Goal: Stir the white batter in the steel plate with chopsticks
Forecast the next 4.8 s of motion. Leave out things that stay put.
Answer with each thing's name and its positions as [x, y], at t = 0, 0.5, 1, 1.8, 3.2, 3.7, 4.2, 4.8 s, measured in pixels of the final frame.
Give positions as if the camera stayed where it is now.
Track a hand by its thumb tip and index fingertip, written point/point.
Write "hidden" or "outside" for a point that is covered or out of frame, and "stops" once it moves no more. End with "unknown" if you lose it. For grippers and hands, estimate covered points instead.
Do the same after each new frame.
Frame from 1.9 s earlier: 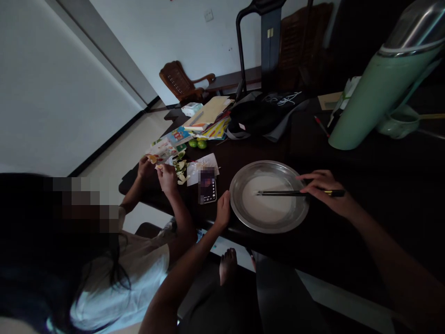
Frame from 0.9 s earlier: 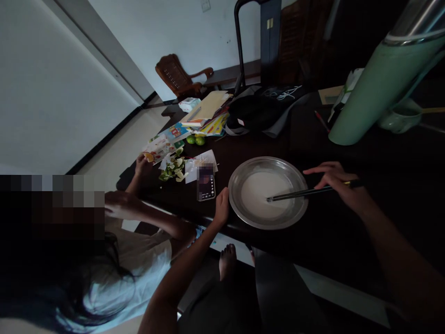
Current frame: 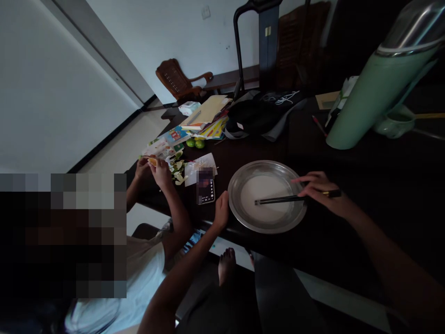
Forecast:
pair of black chopsticks with gold bands: [298, 198] [301, 194] [313, 195] [315, 195] [304, 193] [317, 195] [303, 201] [316, 192]
right hand: [309, 188]/[301, 196] [308, 188]/[302, 195] [317, 183]/[309, 196] [319, 182]/[311, 196] [311, 186]/[305, 195] [321, 181]/[312, 195] [312, 189]/[305, 199] [319, 181]/[310, 194]

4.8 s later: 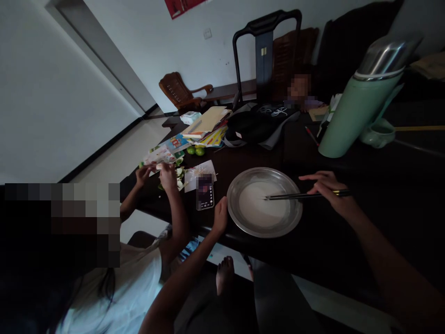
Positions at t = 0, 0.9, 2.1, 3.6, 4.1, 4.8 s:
pair of black chopsticks with gold bands: [308, 196] [298, 205] [295, 202] [305, 199] [296, 203] [303, 201]
left hand: [227, 192]/[229, 207] [227, 193]/[228, 208] [236, 281]/[239, 255] unknown
right hand: [309, 186]/[303, 198] [304, 192]/[300, 203] [301, 192]/[299, 202] [308, 186]/[304, 199] [303, 191]/[298, 203] [304, 188]/[300, 201]

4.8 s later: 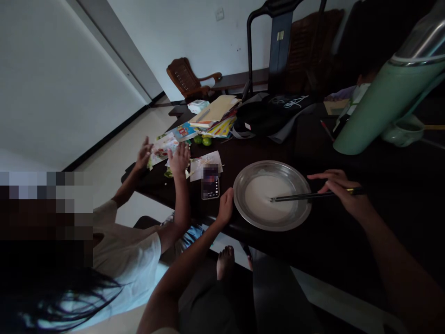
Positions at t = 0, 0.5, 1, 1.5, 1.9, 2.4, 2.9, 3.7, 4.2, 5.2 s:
pair of black chopsticks with gold bands: [316, 196] [304, 198] [307, 192] [317, 195] [317, 197] [303, 201] [313, 192] [318, 193] [308, 198] [317, 192]
right hand: [319, 182]/[313, 195] [312, 188]/[308, 197] [314, 187]/[308, 194] [320, 183]/[314, 197] [319, 184]/[314, 198] [312, 190]/[307, 199] [317, 184]/[310, 193] [319, 182]/[313, 194] [316, 185]/[310, 197] [319, 180]/[313, 193]

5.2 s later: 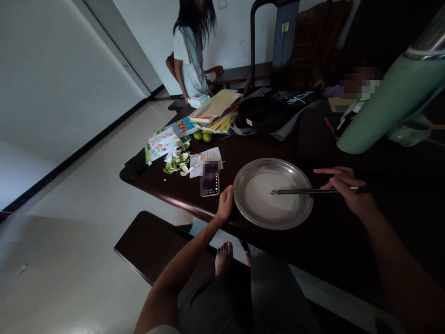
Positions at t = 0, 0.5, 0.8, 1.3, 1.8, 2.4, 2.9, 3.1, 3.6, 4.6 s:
pair of black chopsticks with gold bands: [320, 191] [315, 193] [320, 191] [312, 195] [301, 193] [318, 189] [304, 193] [317, 189] [313, 191] [308, 189]
right hand: [323, 179]/[316, 192] [323, 181]/[314, 193] [323, 180]/[314, 192] [320, 183]/[312, 195] [311, 187]/[305, 193] [321, 180]/[312, 190] [313, 185]/[306, 193] [321, 181]/[312, 191] [318, 182]/[309, 191] [315, 184]/[308, 191]

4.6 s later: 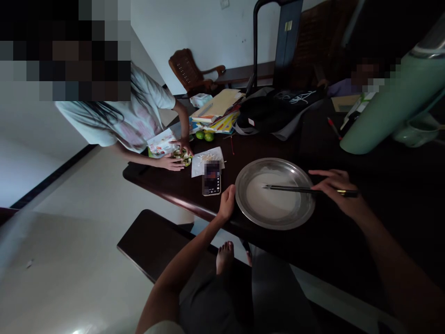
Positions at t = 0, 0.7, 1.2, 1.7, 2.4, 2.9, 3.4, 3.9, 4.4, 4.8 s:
pair of black chopsticks with gold bands: [311, 190] [305, 198] [312, 190] [320, 192] [310, 193] [324, 193] [309, 196] [311, 190] [324, 191] [321, 191]
right hand: [318, 184]/[311, 192] [316, 186]/[309, 196] [319, 184]/[311, 192] [326, 181]/[316, 193] [318, 184]/[311, 195] [328, 180]/[318, 194] [320, 184]/[312, 196] [320, 184]/[312, 192] [328, 179]/[319, 192] [325, 181]/[316, 192]

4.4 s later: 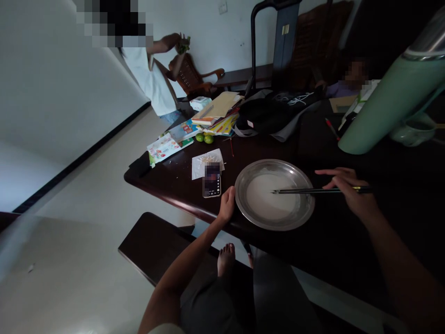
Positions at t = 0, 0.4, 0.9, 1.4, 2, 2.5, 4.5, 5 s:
pair of black chopsticks with gold bands: [322, 191] [319, 191] [309, 195] [306, 193] [316, 195] [304, 194] [309, 194] [306, 191]
left hand: [236, 183]/[234, 198] [236, 183]/[236, 197] [236, 183]/[235, 198] [236, 184]/[235, 197] [236, 185]/[235, 198] [236, 185]/[234, 198] [172, 150]/[168, 148] [217, 164]/[222, 162]
right hand: [326, 179]/[317, 192] [323, 181]/[315, 192] [319, 183]/[312, 194] [315, 185]/[308, 193] [322, 182]/[314, 194] [315, 185]/[309, 194] stops

